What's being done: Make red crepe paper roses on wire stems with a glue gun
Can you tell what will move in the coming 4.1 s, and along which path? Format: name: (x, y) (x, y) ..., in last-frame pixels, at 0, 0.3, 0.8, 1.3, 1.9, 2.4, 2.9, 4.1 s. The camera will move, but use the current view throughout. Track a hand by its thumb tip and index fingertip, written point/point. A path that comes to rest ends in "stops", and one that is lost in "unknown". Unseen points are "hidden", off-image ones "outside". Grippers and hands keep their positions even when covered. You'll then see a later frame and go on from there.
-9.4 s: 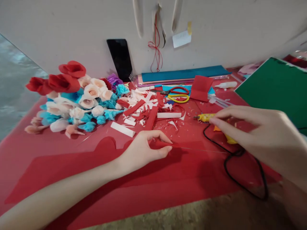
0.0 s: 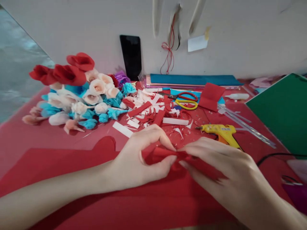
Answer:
red crepe paper rosebud on wire stem: (164, 154) (164, 159) (162, 158) (160, 155) (161, 157) (161, 157) (164, 156) (174, 155)
left hand: (171, 157)/(170, 154) (173, 163)/(171, 162) (174, 160)/(171, 160) (174, 157)/(169, 158) (176, 159)/(171, 160) (177, 156)/(167, 165) (172, 157)/(171, 158) (176, 173)/(190, 161)
right hand: (189, 157)/(185, 161) (192, 160)/(184, 161) (198, 162)/(186, 163) (200, 162)/(190, 150) (202, 162)/(184, 155) (196, 178)/(182, 155) unknown

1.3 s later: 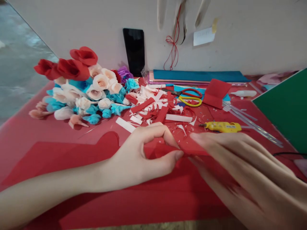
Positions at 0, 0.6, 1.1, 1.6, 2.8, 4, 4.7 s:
red crepe paper rosebud on wire stem: (166, 150) (166, 152) (166, 152) (169, 151) (180, 151) (169, 131) (173, 130)
left hand: (180, 152)/(174, 153) (181, 155)/(176, 156) (182, 152)/(172, 160) (177, 152)/(176, 153) (182, 168)/(196, 157) (181, 150)/(203, 147) (181, 148)/(203, 145)
right hand: (207, 158)/(198, 145) (209, 158)/(193, 149) (202, 174)/(188, 150) unknown

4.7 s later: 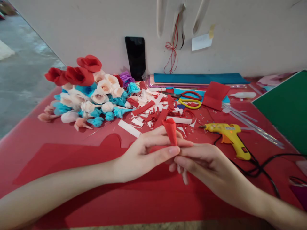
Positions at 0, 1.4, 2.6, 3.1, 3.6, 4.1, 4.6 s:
red crepe paper rosebud on wire stem: (171, 132) (167, 140) (158, 139) (161, 138) (161, 138) (140, 130) (139, 128)
left hand: (178, 148)/(199, 145) (182, 154)/(188, 148) (133, 145)/(135, 143) (130, 148)/(134, 148) (131, 149)/(133, 153) (128, 152)/(129, 155) (128, 152)/(129, 156)
right hand: (176, 159)/(176, 176) (178, 153)/(168, 151) (164, 147)/(171, 155) (162, 147)/(171, 153) (160, 150)/(169, 155) (141, 136)/(139, 145) (140, 138)/(142, 146)

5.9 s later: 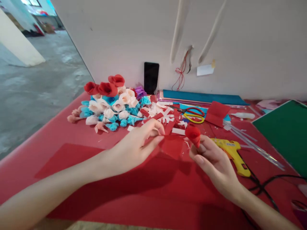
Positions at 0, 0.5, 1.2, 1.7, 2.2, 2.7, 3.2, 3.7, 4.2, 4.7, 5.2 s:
red crepe paper rosebud on wire stem: (193, 135) (192, 132) (196, 130) (195, 143) (195, 151) (190, 158) (189, 151) (195, 142) (195, 142) (196, 140) (191, 153)
red crepe paper petal: (171, 146) (190, 147) (181, 123) (194, 135) (193, 145) (196, 153) (196, 146) (202, 136) (202, 136) (201, 133) (199, 146)
left hand: (163, 137)/(163, 137) (186, 136)/(189, 132) (181, 126)/(185, 138) (194, 142)/(210, 154) (195, 155)/(220, 150) (182, 154)/(216, 148) (184, 160)/(221, 140) (194, 154)/(213, 138) (194, 148)/(206, 166) (190, 148)/(210, 162) (202, 160)/(206, 166)
right hand: (193, 153)/(187, 142) (200, 146)/(198, 157) (203, 150)/(195, 155) (201, 151)/(196, 165) (202, 155)/(196, 169) (199, 159)/(197, 170) (198, 154)/(191, 158) (203, 151)/(204, 169) (203, 153)/(199, 167) (205, 153)/(199, 165) (201, 160)/(199, 166)

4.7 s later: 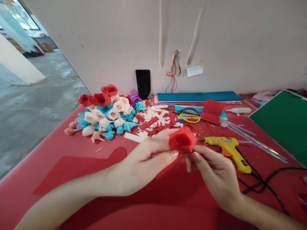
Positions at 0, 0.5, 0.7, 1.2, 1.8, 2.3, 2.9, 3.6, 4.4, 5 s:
red crepe paper rosebud on wire stem: (183, 141) (178, 155) (178, 156) (181, 152) (184, 148) (183, 150) (181, 146) (183, 143) (183, 144) (192, 158)
red crepe paper petal: (187, 134) (186, 147) (187, 149) (187, 145) (188, 141) (190, 145) (189, 146) (192, 146) (192, 144) (200, 153)
left hand: (174, 151)/(193, 162) (186, 161)/(191, 167) (184, 159)/(188, 164) (188, 161)/(186, 163) (179, 153)/(188, 159) (187, 161)/(190, 162) (183, 156)/(186, 161) (190, 166)/(188, 159) (188, 164)/(191, 160) (190, 172)/(191, 176)
right hand: (193, 153)/(189, 166) (190, 161)/(188, 168) (188, 161)/(187, 158) (186, 165)/(187, 180) (189, 160)/(187, 171) (189, 161)/(186, 172) (184, 160)/(183, 161) (189, 160)/(187, 169) (187, 161)/(183, 165) (192, 170)/(189, 168)

